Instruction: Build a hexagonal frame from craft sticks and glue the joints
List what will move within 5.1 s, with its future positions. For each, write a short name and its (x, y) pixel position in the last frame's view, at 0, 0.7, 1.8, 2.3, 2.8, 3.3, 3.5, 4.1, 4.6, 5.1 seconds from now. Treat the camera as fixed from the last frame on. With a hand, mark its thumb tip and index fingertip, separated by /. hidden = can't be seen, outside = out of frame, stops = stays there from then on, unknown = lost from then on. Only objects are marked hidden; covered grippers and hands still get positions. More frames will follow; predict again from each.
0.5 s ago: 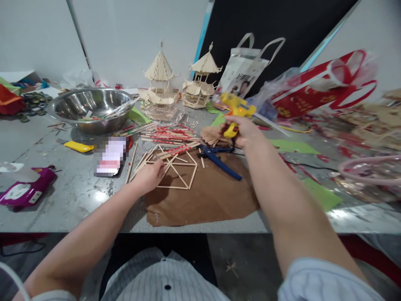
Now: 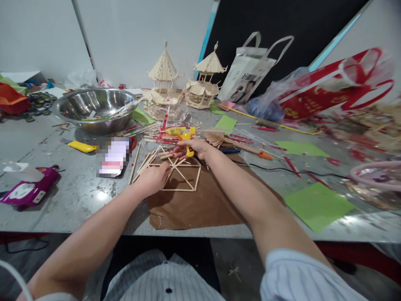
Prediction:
yellow hot glue gun: (184, 135) (193, 127) (236, 135) (219, 139) (213, 143) (202, 149) stops
hexagonal stick frame: (175, 166) (174, 163) (176, 163) (176, 163) (176, 163) (175, 162) (175, 161) (174, 155) stops
wooden craft stick: (172, 167) (164, 156) (178, 172) (185, 221) (173, 162) (165, 159) (164, 158) (155, 150) (157, 151) (159, 153)
red and clear plastic wrapper: (165, 125) (178, 117) (224, 192) (211, 266) outside outside outside hidden hidden hidden
left hand: (169, 171)/(168, 171) (164, 161)/(164, 162) (179, 177)/(178, 180) (181, 222)/(176, 223) (173, 166)/(170, 170) (166, 165)/(162, 169) (164, 164)/(162, 168) (157, 156)/(156, 160) stops
right hand: (177, 143)/(178, 145) (181, 139)/(183, 135) (220, 139)/(221, 138) (206, 148)/(206, 144) (200, 154)/(201, 147) (194, 160)/(194, 157) (195, 158)/(195, 156) (192, 160)/(192, 159) (193, 160)/(192, 159) (194, 163)/(193, 157)

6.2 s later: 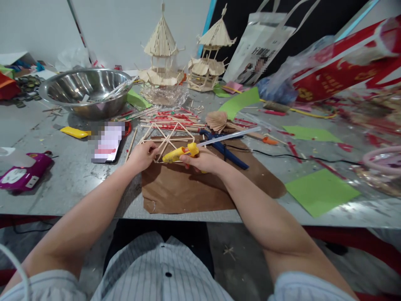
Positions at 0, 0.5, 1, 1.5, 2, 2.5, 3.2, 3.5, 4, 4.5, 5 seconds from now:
yellow hot glue gun: (188, 147) (184, 153) (183, 153) (183, 152) (186, 151) (189, 150) (193, 148) (195, 147) (198, 147) (200, 146) (203, 146)

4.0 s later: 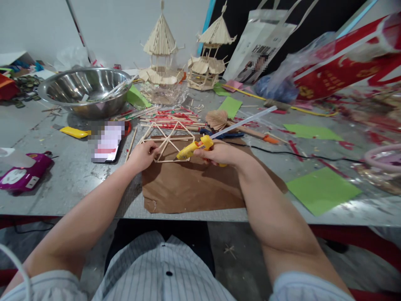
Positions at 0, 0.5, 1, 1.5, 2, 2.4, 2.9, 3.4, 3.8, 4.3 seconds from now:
yellow hot glue gun: (198, 146) (200, 145) (204, 145) (206, 144) (209, 143) (211, 144) (214, 140) (242, 122) (237, 128) (233, 128)
right hand: (192, 153)/(196, 157) (194, 153)/(197, 154) (198, 152)/(204, 156) (199, 153)/(205, 156) (204, 152)/(209, 155) (204, 152)/(215, 157) (208, 146)/(217, 152) (230, 127)/(231, 126) (233, 125)/(235, 131) (223, 128)/(223, 128)

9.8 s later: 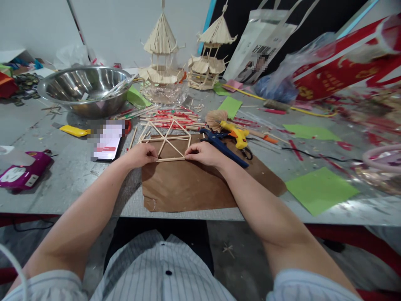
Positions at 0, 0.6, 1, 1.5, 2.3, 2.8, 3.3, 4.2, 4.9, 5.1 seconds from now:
hexagonal stick frame: (165, 139) (165, 139) (165, 139) (165, 139) (165, 139) (167, 139) (169, 140) (184, 140) stops
wooden craft stick: (171, 158) (171, 159) (171, 159) (170, 158) (170, 158) (171, 159) (168, 161) (162, 149) stops
left hand: (157, 160)/(155, 161) (156, 161)/(155, 161) (157, 161)/(155, 161) (157, 161)/(155, 161) (157, 161)/(155, 161) (157, 156)/(156, 158) (146, 145)/(151, 143) (139, 148)/(136, 143) (136, 145)/(137, 138) (140, 140)/(139, 133)
right hand: (186, 158)/(184, 158) (185, 158)/(185, 158) (185, 158)/(185, 158) (185, 158)/(185, 159) (185, 158)/(185, 158) (188, 152)/(185, 153) (186, 160)/(185, 159) (174, 163)/(171, 160) (185, 164)/(188, 161) (182, 167)/(184, 166)

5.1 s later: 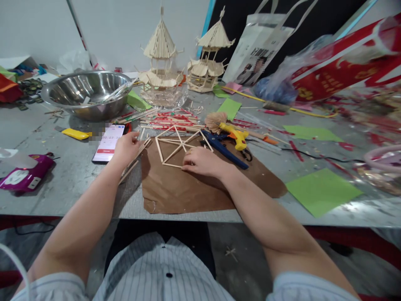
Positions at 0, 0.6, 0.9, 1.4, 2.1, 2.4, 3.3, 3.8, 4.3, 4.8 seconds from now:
hexagonal stick frame: (182, 144) (180, 147) (180, 147) (180, 147) (180, 147) (180, 147) (180, 160) stops
wooden craft stick: (160, 150) (157, 150) (156, 150) (156, 150) (156, 150) (156, 150) (168, 140) stops
wooden craft stick: (143, 147) (143, 147) (143, 147) (143, 147) (143, 150) (145, 151) (158, 154) (164, 156) (164, 167) (162, 165)
left hand: (141, 142)/(140, 136) (133, 146)/(135, 141) (139, 153)/(136, 152) (138, 154)/(136, 154) (141, 155)/(139, 154) (140, 155)/(140, 155) (169, 158)/(169, 155) (170, 158)/(170, 154) (155, 153)/(153, 157) (156, 161)/(154, 163)
right hand: (182, 169)/(185, 168) (175, 169)/(179, 169) (174, 169)/(179, 170) (175, 169)/(179, 169) (175, 169)/(179, 169) (174, 169)/(177, 169) (172, 167)/(176, 167) (179, 158)/(176, 158) (178, 163)/(176, 164) (175, 163)/(173, 164)

